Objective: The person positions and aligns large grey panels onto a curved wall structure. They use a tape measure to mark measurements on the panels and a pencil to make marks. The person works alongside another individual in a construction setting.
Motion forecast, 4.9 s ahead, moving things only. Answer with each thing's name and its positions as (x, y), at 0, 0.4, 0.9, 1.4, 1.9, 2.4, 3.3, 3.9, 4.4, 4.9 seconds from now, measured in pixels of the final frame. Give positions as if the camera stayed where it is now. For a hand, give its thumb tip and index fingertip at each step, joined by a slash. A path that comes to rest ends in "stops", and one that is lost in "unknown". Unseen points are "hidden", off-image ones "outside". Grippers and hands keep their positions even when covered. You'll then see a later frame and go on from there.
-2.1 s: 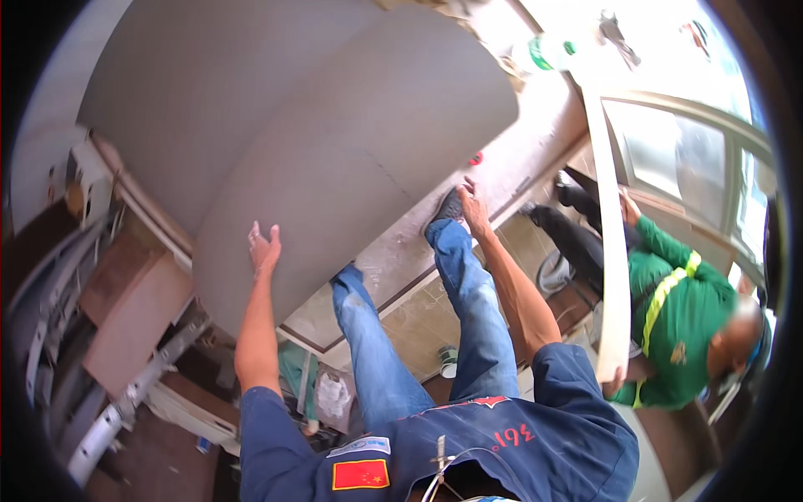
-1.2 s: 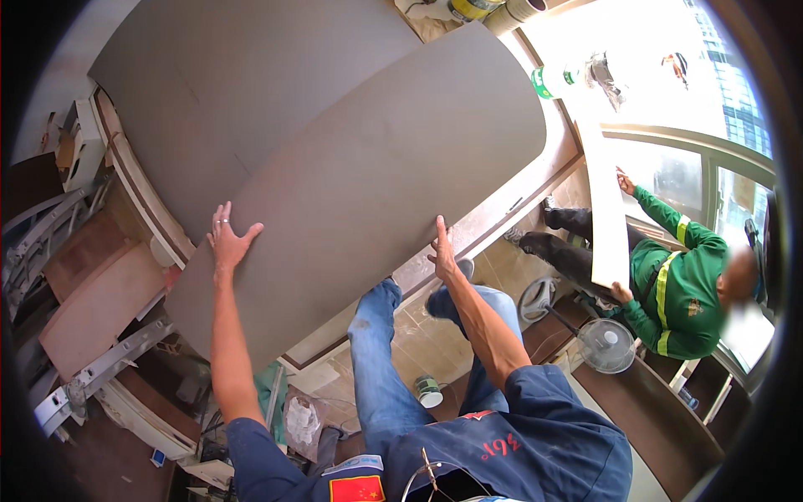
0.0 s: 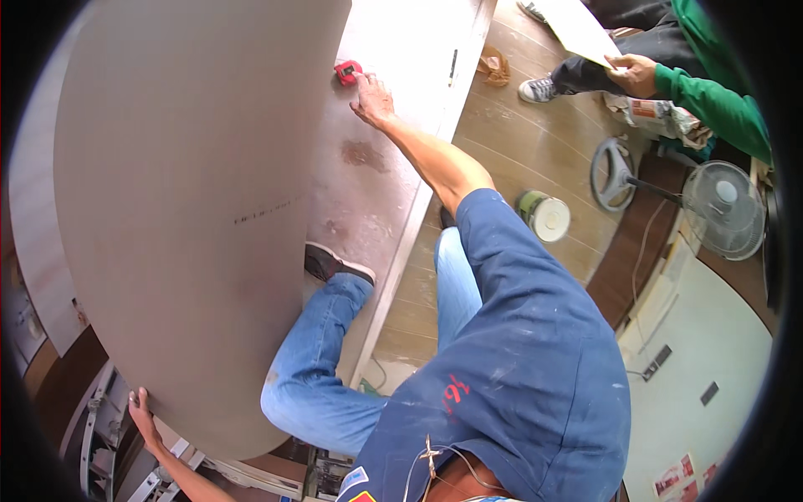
large grey laminate sheet: hidden hidden hidden (68, 252) (180, 258) (323, 289) (349, 272) (344, 293) (303, 253) (285, 256)
large laminate sheet, black on one side: (188, 213) (185, 192) (204, 199) (235, 178) (314, 265) (455, 342) (511, 318) (506, 309) (509, 312) (503, 323)
red tape measure: (348, 73) (364, 61) (420, 16) (420, 16) hidden hidden hidden hidden hidden hidden
thin dark pencil: (453, 64) (453, 64) (458, 52) outside hidden hidden hidden hidden hidden hidden
left hand: (140, 389)/(134, 388) (138, 397)/(136, 395) (140, 392)/(135, 391) (168, 404)/(164, 401) (266, 412)/(257, 414) (417, 412)/(407, 409) (486, 382)/(470, 369) (456, 356)/(453, 350) (469, 373)/(464, 365) (478, 360)/(473, 351)
right hand: (353, 104)/(356, 76) (365, 64)/(356, 50) (448, 85)/(450, 83) (350, 194)/(351, 156) (405, 165)/(385, 173) (482, 200)/(464, 203) (542, 244)/(539, 234) (535, 252)/(531, 246) (541, 254)/(521, 247) (523, 256)/(521, 252)

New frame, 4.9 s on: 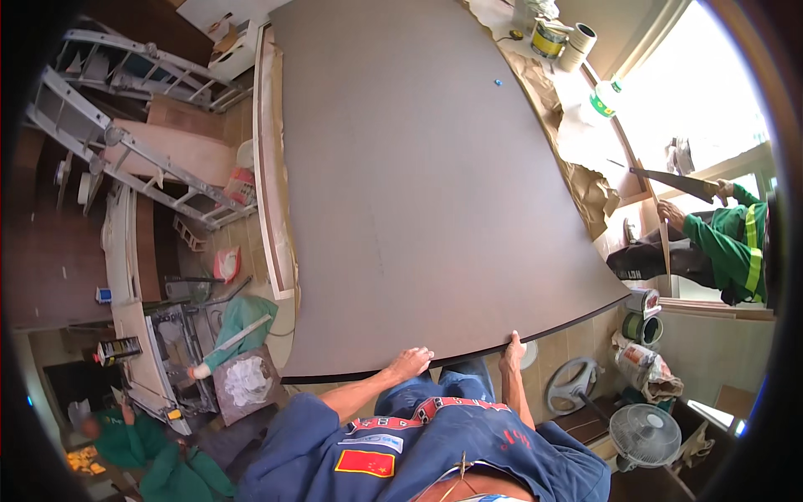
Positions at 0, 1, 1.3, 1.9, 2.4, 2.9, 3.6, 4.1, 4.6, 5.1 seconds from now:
large grey laminate sheet: (414, 182) (395, 159) (395, 162) (376, 160) (428, 223) (443, 205) (465, 178) (486, 197) (476, 137) (472, 153)
large laminate sheet, black on one side: (464, 356) hidden hidden hidden hidden hidden hidden hidden (513, 313) (513, 313)
left hand: (428, 361)/(431, 354) (327, 385)/(323, 401) (352, 373)/(354, 378) (344, 368)/(346, 362) (346, 371)/(352, 366) (364, 389)/(352, 400) (505, 366)/(507, 342) (494, 343)/(500, 335) (435, 284)/(433, 281) (443, 284)/(439, 285)
right hand: (514, 329)/(511, 330) (525, 331)/(521, 330) (526, 334)/(524, 332) (529, 324)/(524, 322) (537, 364)/(536, 370) (595, 250)/(603, 246) (603, 231)/(603, 233) (607, 219)/(607, 224) (600, 226)/(599, 226) (608, 249)/(608, 249)

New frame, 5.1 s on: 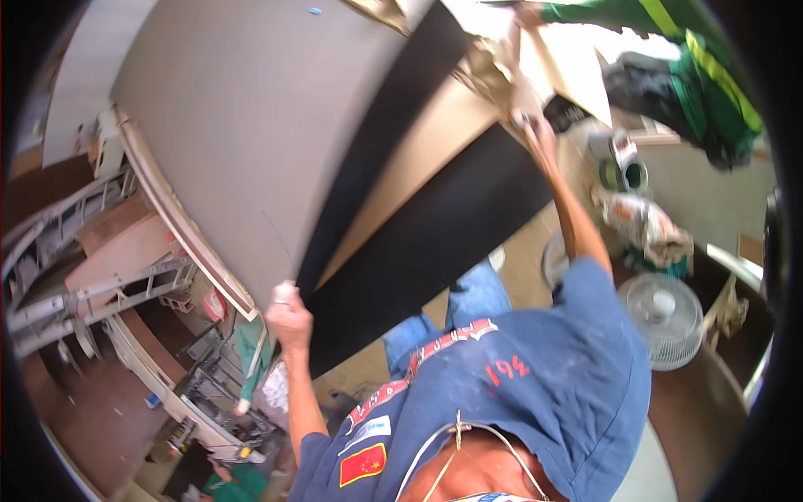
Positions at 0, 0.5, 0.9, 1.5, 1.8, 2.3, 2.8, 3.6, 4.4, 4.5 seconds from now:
large grey laminate sheet: (257, 138) (261, 135) (191, 198) (202, 241) (226, 162) (260, 161) (274, 144) (290, 172) (281, 188) (276, 191)
large laminate sheet, black on one side: (427, 238) (427, 238) (427, 238) (427, 238) (433, 243) (439, 294) (283, 357) (278, 353) (399, 308) (398, 309)
left hand: (292, 288)/(293, 287) (339, 268)/(341, 268) (130, 243)/(136, 234) (144, 235)/(147, 234) (342, 279)/(340, 279) (386, 297)/(386, 295) (349, 363)/(358, 347) (344, 339)/(352, 327) (349, 323)/(355, 317) (349, 323)/(355, 317)
right hand: (527, 123)/(531, 121) (499, 193)/(509, 181) (407, 174)/(416, 159) (405, 182)/(410, 174) (493, 204)/(498, 192) (534, 221)/(518, 221) (518, 222)/(512, 219) (524, 211)/(520, 209) (496, 238)/(494, 229) (490, 244)/(493, 234)

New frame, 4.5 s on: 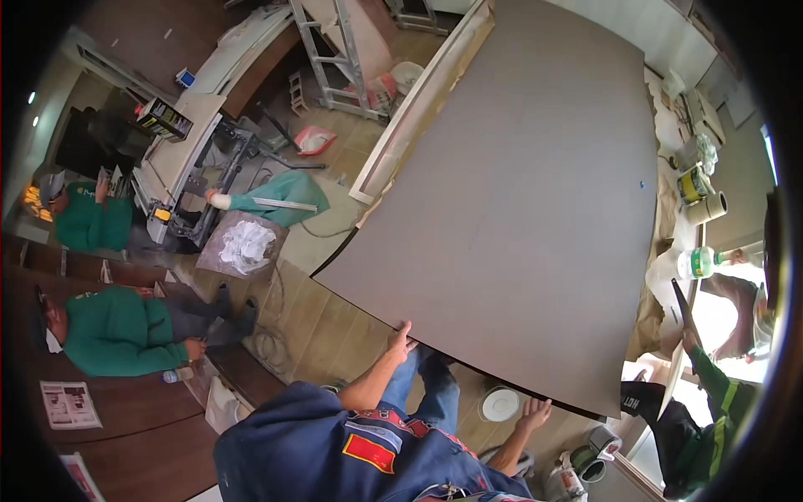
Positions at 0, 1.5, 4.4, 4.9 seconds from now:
large grey laminate sheet: (521, 207) (463, 191) (559, 74) (559, 74)
large laminate sheet, black on one side: (458, 364) (376, 318) hidden hidden
left hand: (409, 322)/(408, 323) (273, 300)/(277, 296) unknown
right hand: (551, 401)/(550, 398) (395, 307)/(412, 298) unknown

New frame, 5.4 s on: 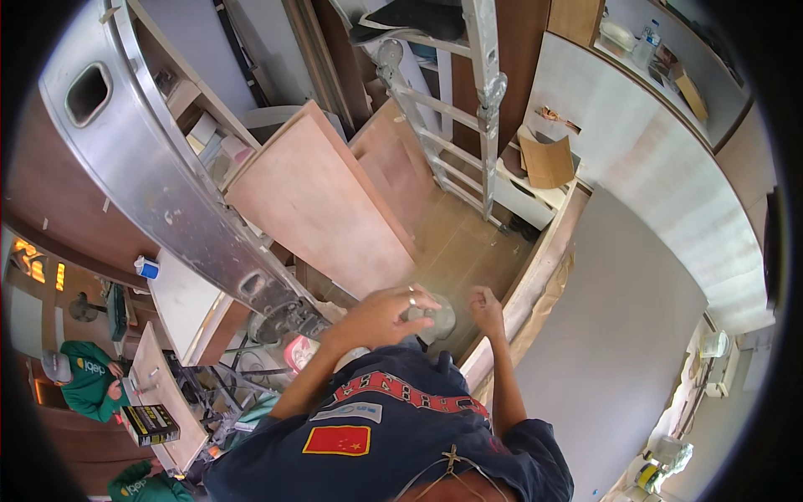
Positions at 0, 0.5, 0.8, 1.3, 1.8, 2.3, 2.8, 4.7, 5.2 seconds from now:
small grey laminate panel: (274, 120) (274, 120) (274, 120) (270, 120) (274, 119) (277, 116) (259, 76) hidden hidden
left hand: (431, 324)/(438, 308) (412, 296)/(415, 283) (402, 246)/(396, 239) (393, 292)/(382, 294) (385, 276)/(375, 278) (386, 287)/(375, 287) (378, 280)/(369, 278) (420, 308)/(424, 294) (390, 263)/(388, 249)
right hand: (476, 300)/(475, 290) (378, 149)/(372, 139) (338, 95)/(333, 91) (298, 123)/(296, 121) (307, 130)/(313, 127) (281, 98)/(284, 96) (253, 37)/(254, 34) unknown

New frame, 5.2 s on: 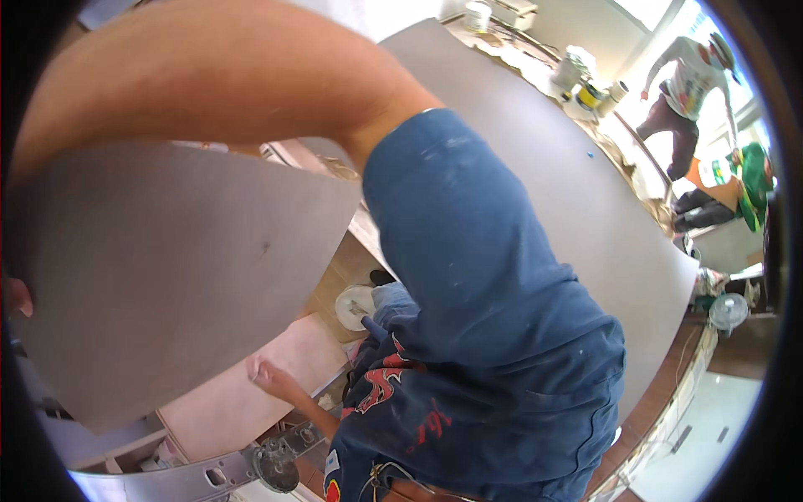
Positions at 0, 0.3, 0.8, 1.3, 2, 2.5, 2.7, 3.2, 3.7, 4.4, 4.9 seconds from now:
small grey laminate panel: hidden hidden (345, 102) (406, 93) (378, 130) (382, 167) (388, 164) (396, 164) (405, 169) (410, 163) (403, 146)
left hand: (264, 356)/(254, 354) (251, 354)/(245, 362) (288, 257)/(292, 257) (407, 213)/(411, 210) (365, 185)/(370, 197) (345, 189)/(353, 199) (352, 171)/(359, 181) (357, 163)/(365, 169) (356, 157)/(362, 164) (357, 148)/(364, 154) (347, 143)/(361, 156)

